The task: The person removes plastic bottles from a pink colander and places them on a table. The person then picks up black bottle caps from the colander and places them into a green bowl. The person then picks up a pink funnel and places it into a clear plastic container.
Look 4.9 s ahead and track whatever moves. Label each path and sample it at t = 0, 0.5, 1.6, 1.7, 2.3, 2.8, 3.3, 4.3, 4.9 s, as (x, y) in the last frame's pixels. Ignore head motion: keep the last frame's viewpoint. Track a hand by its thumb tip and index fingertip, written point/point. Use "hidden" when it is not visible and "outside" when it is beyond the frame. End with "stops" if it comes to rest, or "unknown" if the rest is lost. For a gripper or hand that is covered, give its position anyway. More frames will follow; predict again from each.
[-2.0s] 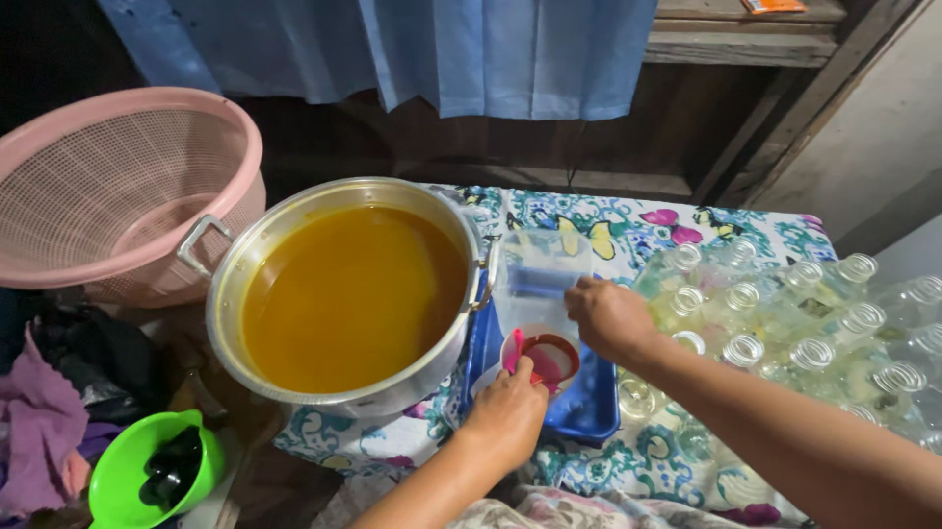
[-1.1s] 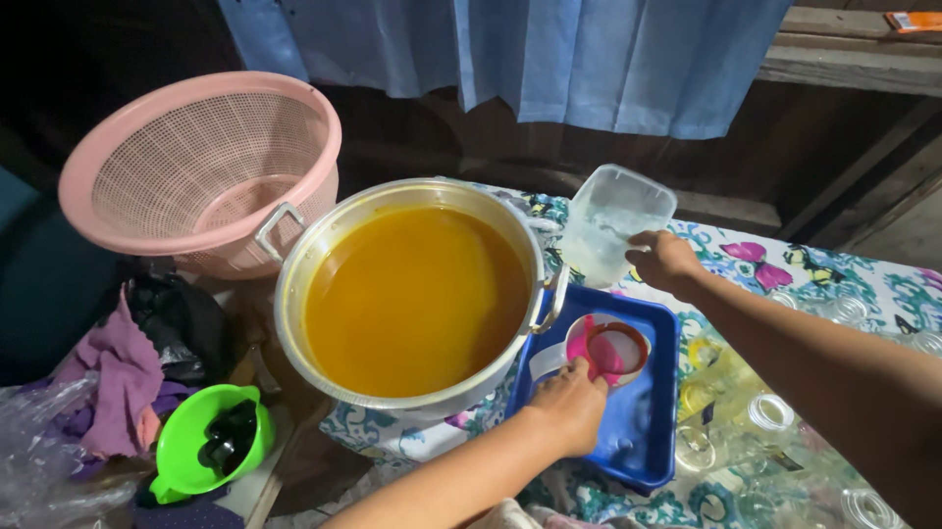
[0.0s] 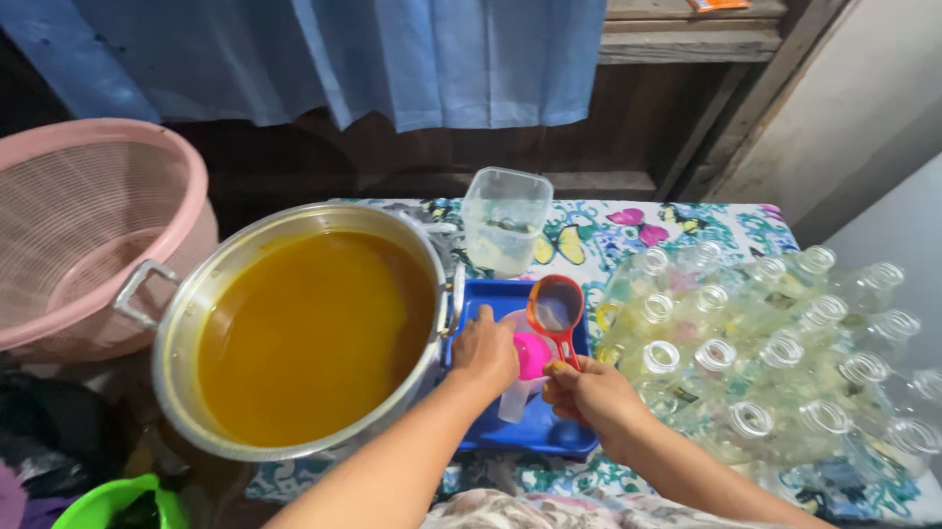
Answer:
pink funnel: (530, 354) (529, 355) (545, 325) (545, 322) (544, 347) (569, 319) (537, 333) (503, 340) (507, 317)
small red strainer: (555, 307) (586, 293) (556, 283) (544, 279) (495, 302) (517, 312) (533, 304) (498, 369) (518, 290)
translucent measuring cup: (523, 357) (538, 348) (532, 405) (532, 405) (532, 405) (532, 405) (532, 405) (533, 291) (549, 294)
left hand: (506, 350)/(504, 332) (507, 327)/(504, 327) (498, 329)/(510, 351) (501, 328)/(511, 347) (496, 319)/(506, 323) (500, 316)/(531, 331) (521, 323)/(536, 326) (490, 341)/(505, 349) (508, 326)/(528, 330)
right hand: (556, 366)/(548, 376) (573, 353)/(565, 363) (583, 317)/(557, 345) (583, 310)/(551, 347) (559, 334)/(541, 356) (572, 313)/(547, 332) (550, 324)/(541, 320) (541, 327)/(541, 331) (550, 321)/(544, 303)

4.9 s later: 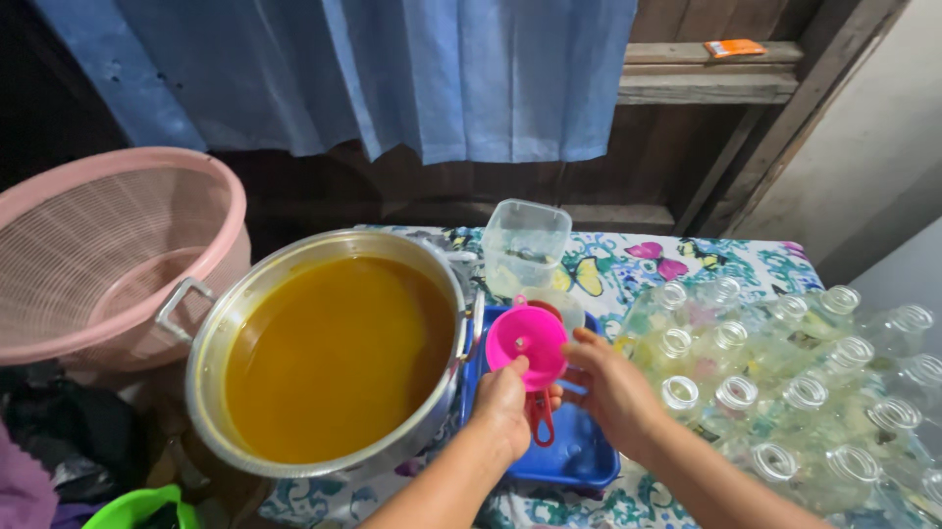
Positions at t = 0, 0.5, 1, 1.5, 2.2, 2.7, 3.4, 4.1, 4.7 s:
pink funnel: (525, 347) (682, 306) (735, 304) (681, 335) (567, 332) (538, 301) (512, 309) (544, 342) (544, 339)
small red strainer: (536, 320) (644, 275) (672, 282) (677, 290) (688, 319) (591, 308) (569, 294) (553, 295) (562, 327)
clear plastic bottle: (665, 408) (665, 408) (665, 408) (665, 408) (674, 410) (561, 394) (543, 405) stops
left hand: (526, 355)/(545, 360) (632, 404)/(627, 357) (666, 364)/(653, 331) (653, 339)/(656, 314) (549, 349)/(559, 336) (520, 323)/(527, 305) (500, 333)/(509, 319) (521, 343)/(517, 342) (534, 345)/(506, 350)
right hand: (567, 353)/(562, 334) (672, 318)/(652, 319) (722, 309)/(707, 336) (690, 353)/(688, 357) (678, 391)/(705, 370) (570, 371)/(590, 345) (568, 358)/(576, 328) (595, 345)/(587, 335) (560, 379)/(552, 379)

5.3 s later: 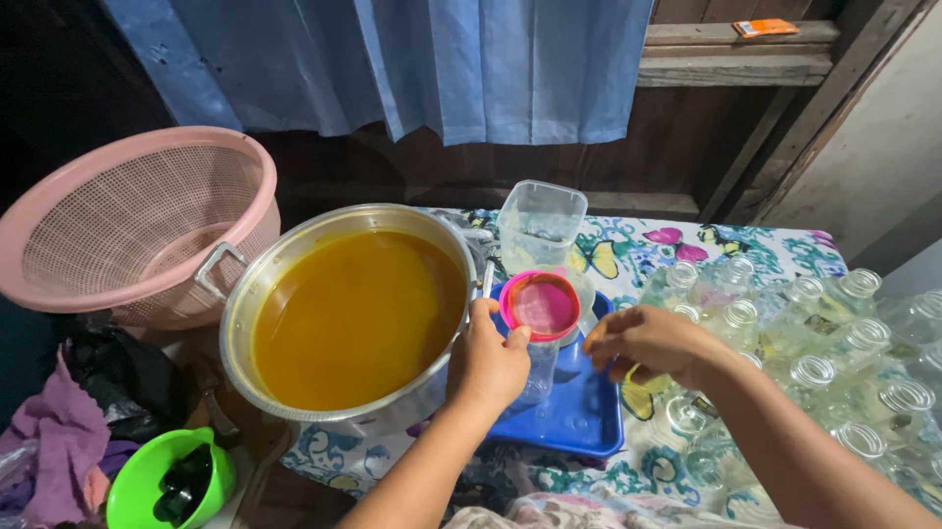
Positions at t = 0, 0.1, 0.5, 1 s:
translucent measuring cup: (578, 297) (578, 297) (574, 295) (557, 218)
right hand: (592, 348)/(590, 352) (595, 330)/(595, 329) (570, 336)/(585, 327) (581, 256)/(600, 233)

